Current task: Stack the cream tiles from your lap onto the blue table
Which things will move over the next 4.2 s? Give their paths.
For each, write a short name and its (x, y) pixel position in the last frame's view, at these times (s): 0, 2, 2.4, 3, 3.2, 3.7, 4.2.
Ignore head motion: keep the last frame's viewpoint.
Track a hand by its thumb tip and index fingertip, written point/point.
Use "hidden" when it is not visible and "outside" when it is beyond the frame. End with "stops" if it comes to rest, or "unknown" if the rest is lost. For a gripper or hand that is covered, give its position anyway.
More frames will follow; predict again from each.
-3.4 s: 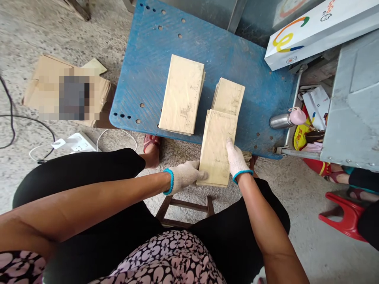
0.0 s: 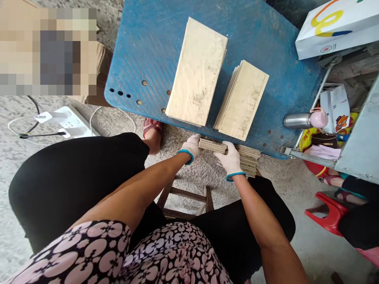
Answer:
bunch of cream tiles: (243, 100) (247, 101) (249, 103) (247, 123) (247, 126) (257, 152) (245, 161)
left hand: (203, 148)/(202, 140) (231, 129)/(221, 107) (237, 131)/(227, 111) (244, 132)/(239, 129) (247, 139)/(241, 134) (237, 172)/(236, 165) (226, 165)/(229, 149)
right hand: (215, 153)/(221, 143) (246, 122)/(240, 121) (250, 127)/(244, 125) (246, 140)/(242, 139) (255, 129)/(245, 132) (280, 140)/(275, 137) (245, 164)/(247, 156)

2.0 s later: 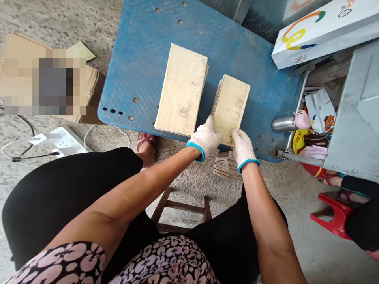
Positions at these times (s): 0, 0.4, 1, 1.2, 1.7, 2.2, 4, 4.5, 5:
bunch of cream tiles: (230, 110) (232, 111) (229, 130) (230, 133) (242, 157) (228, 166) (204, 155) hidden hidden
left hand: (219, 136)/(209, 117) (225, 138)/(214, 120) (231, 139)/(227, 136) (234, 145)/(229, 140) (228, 178)/(227, 172) (215, 172)/(218, 156) (194, 162)/(188, 161) (223, 141)/(219, 120) (221, 131)/(212, 117)
right hand: (234, 129)/(229, 128) (238, 133)/(233, 131) (234, 146)/(231, 146) (241, 135)/(233, 138) (264, 143)/(261, 140) (233, 170)/(235, 161) (207, 163)/(212, 161) (235, 139)/(237, 138) unknown

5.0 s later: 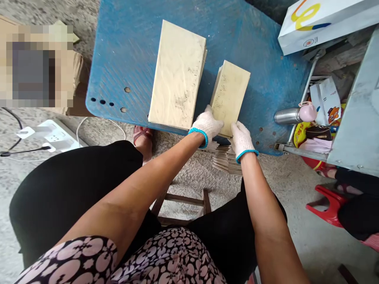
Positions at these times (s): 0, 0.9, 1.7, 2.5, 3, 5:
bunch of cream tiles: (230, 98) (232, 99) (249, 102) (248, 171) (201, 173) (200, 157)
left hand: (221, 124)/(210, 109) (223, 117)/(219, 111) unknown

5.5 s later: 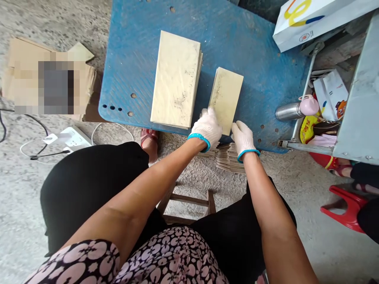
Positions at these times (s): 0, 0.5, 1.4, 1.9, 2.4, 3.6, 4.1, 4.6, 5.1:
bunch of cream tiles: (226, 100) (226, 99) (228, 101) (268, 64) (229, 163) (200, 195) (196, 175) (199, 165) (199, 163)
left hand: (217, 127)/(213, 111) (216, 120)/(212, 115) (229, 112)/(224, 116) (242, 123)/(230, 119) (217, 188)/(208, 184) (188, 200)/(195, 188) (189, 180)/(195, 170) unknown

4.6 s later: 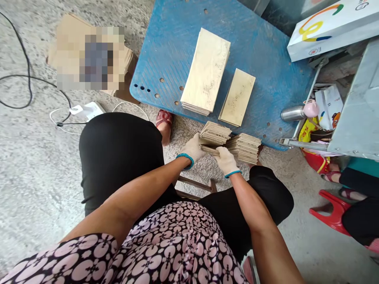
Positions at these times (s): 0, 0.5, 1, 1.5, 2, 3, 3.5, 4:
bunch of cream tiles: (237, 97) (237, 97) (237, 97) (237, 97) (239, 95) (240, 94) (243, 95) (247, 93)
right hand: (214, 156)/(215, 152) (214, 153)/(214, 148) (222, 146)/(221, 144) (251, 117)/(247, 118) (242, 114)/(239, 118) unknown

